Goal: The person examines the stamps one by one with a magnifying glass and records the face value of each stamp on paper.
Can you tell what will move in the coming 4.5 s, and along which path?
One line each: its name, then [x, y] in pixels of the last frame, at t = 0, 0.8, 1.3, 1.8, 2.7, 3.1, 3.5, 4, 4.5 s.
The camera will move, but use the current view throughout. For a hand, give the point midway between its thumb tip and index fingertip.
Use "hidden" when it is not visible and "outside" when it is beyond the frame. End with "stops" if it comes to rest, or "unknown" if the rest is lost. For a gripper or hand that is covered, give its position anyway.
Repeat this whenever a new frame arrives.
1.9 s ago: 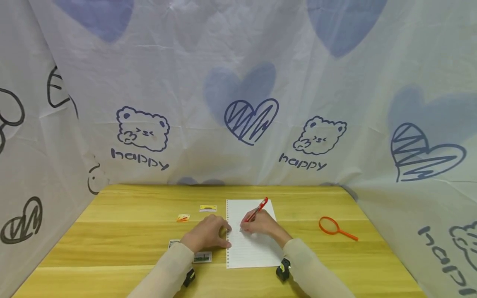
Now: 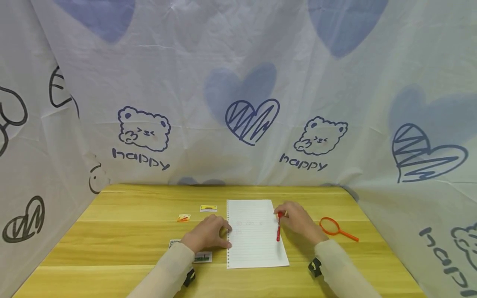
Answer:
red pen: [279, 226] [300, 231] [302, 236] stops
left hand: [231, 234] [231, 234] [231, 234] [231, 233] [231, 234] [231, 233] [216, 218] [189, 213] [184, 215]
right hand: [275, 212] [292, 214] [295, 215] [295, 216] [295, 216] [294, 214] [307, 211] [321, 217] [325, 217]

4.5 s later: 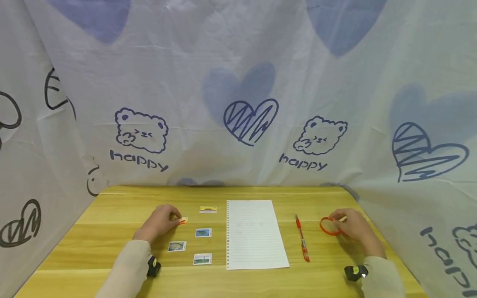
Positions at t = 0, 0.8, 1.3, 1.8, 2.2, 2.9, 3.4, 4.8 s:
orange magnifying glass: [337, 229] [337, 229] [337, 229] [337, 229] [331, 225] [293, 212] [271, 210] [223, 213]
right hand: [325, 217] [331, 222] [336, 227] [337, 228] [330, 224] [295, 212] [274, 208] [229, 209]

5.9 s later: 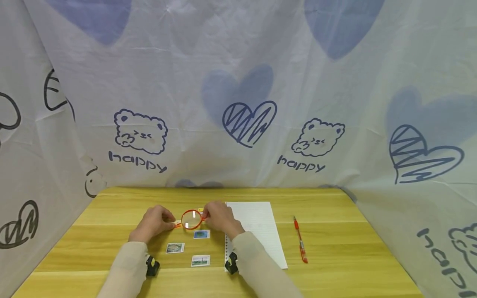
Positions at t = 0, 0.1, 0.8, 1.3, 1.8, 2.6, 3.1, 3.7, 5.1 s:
orange magnifying glass: [199, 219] [197, 219] [195, 221] [194, 222] [194, 222] [217, 215] [235, 212] [259, 211] [295, 215]
right hand: [207, 215] [206, 215] [203, 217] [202, 218] [202, 218] [222, 212] [239, 211] [262, 209] [296, 215]

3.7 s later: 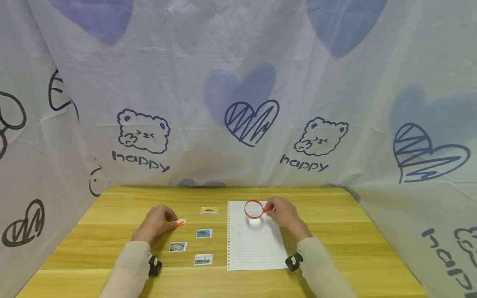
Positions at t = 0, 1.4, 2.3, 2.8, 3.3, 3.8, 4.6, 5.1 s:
orange magnifying glass: [262, 210] [298, 214] [313, 217] [321, 220] [326, 221] [329, 224] [331, 225] [332, 228]
right hand: [264, 208] [298, 214] [312, 218] [319, 220] [324, 222] [327, 223] [330, 225] [331, 227]

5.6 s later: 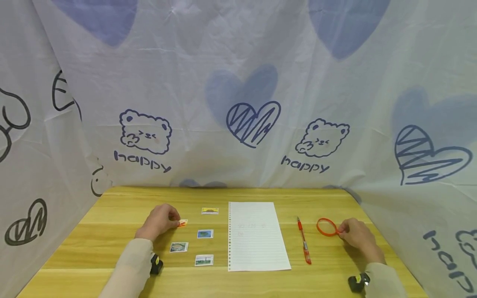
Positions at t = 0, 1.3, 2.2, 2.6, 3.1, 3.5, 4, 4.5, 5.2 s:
red pen: [304, 240] [304, 240] [304, 240] [304, 241] [303, 241] [299, 240] [295, 220] [287, 207] [273, 215]
left hand: [181, 218] [183, 213] [210, 221] [227, 229] stops
right hand: [333, 229] [330, 220] [299, 220] [297, 224] [297, 225] [296, 225] [289, 217] [277, 212] [259, 217]

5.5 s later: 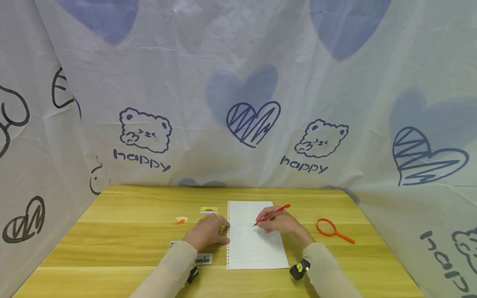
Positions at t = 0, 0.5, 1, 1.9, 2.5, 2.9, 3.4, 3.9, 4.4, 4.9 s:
red pen: [271, 215] [268, 217] [269, 216] [268, 218] [269, 218] [270, 218] [277, 218] [284, 225] [294, 229] [297, 233]
right hand: [255, 220] [252, 222] [252, 223] [251, 225] [253, 225] [253, 224] [262, 219] [276, 214] [290, 216] [292, 215]

